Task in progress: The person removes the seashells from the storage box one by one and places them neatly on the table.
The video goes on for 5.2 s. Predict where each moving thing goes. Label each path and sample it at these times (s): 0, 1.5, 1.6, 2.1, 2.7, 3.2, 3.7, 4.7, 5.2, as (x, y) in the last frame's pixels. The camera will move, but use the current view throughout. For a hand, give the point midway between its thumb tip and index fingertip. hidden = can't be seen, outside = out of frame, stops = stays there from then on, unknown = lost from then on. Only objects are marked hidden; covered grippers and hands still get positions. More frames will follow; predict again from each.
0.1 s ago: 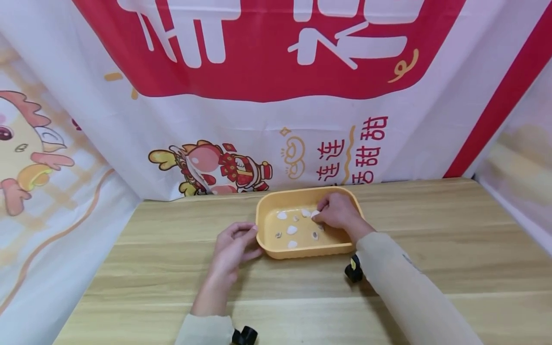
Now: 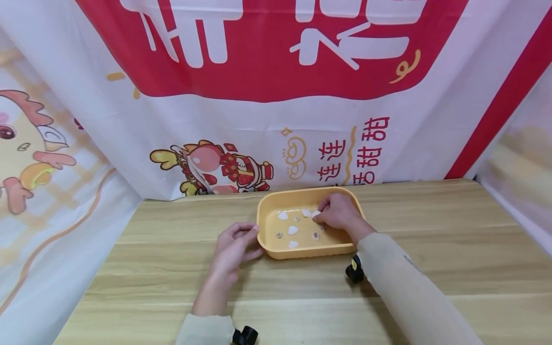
large white seashell: (316, 214) (312, 211) (312, 211) (308, 209) (302, 209) (296, 242) (291, 272) (279, 282) (277, 280)
right hand: (312, 215) (311, 212) (310, 212) (306, 208) (299, 211) (292, 243) (288, 274) (275, 284) (273, 282)

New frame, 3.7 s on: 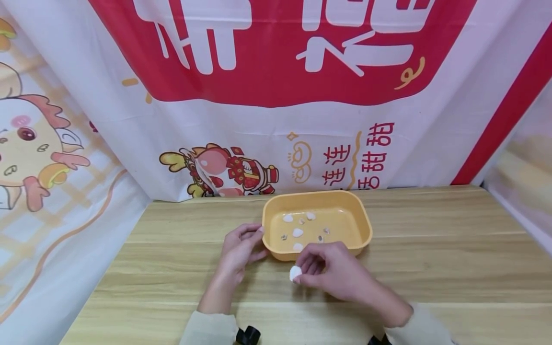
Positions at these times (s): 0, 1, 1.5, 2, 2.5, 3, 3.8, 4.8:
large white seashell: (295, 273) (283, 283) stops
right hand: (292, 276) (278, 285) (277, 283) (278, 280) (278, 281) (279, 277) (307, 240) (318, 224)

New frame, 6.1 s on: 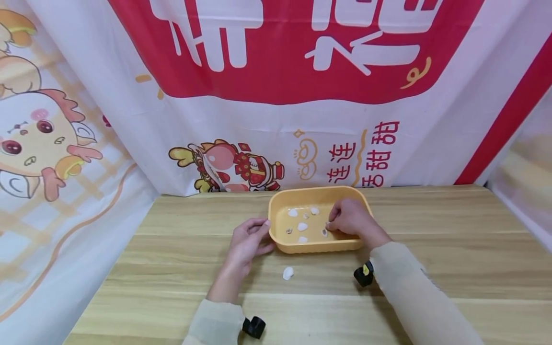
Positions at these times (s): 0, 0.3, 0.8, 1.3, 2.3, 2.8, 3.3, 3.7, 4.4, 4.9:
tiny pale seashell: (328, 225) (329, 225) (326, 225) (325, 220) (325, 200) (331, 214) (330, 236) (327, 260) (328, 268) (327, 269)
right hand: (324, 224) (323, 224) (322, 225) (321, 220) (323, 201) (328, 215) (327, 237) (323, 260) (323, 270) (322, 271)

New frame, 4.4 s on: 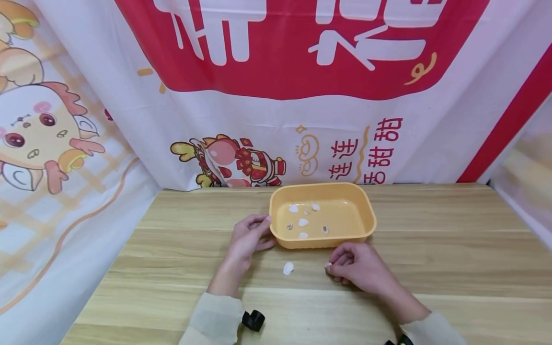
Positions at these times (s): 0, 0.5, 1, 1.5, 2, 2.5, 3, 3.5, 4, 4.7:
right hand: (324, 266) (323, 267) (322, 267) (322, 267) (322, 266) (328, 263) (335, 257) (326, 221) (320, 227) (320, 230)

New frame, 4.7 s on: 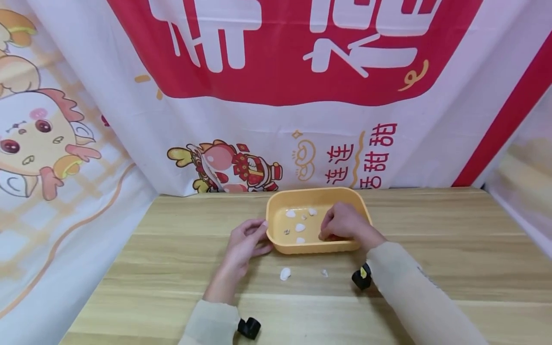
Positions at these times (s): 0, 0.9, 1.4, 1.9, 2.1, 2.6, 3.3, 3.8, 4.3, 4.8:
small white seashell with dark inside: (322, 237) (322, 238) (321, 235) (320, 233) (320, 232) (320, 228) (318, 212) (330, 215) (334, 235) (333, 248)
right hand: (317, 234) (317, 235) (315, 233) (314, 231) (315, 230) (315, 227) (314, 211) (326, 214) (332, 233) (330, 245)

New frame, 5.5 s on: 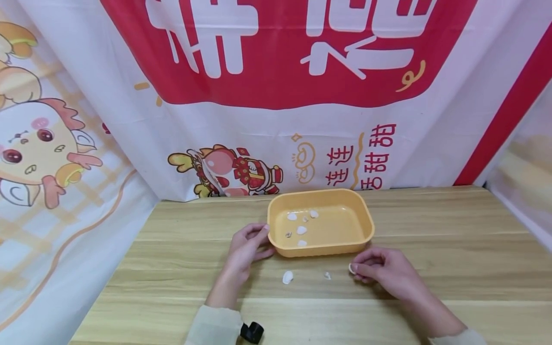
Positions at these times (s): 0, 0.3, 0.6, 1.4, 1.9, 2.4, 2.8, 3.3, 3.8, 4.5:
right hand: (347, 265) (350, 267) (349, 267) (348, 269) (348, 270) (349, 269) (349, 268) (349, 270) (350, 270) (354, 254)

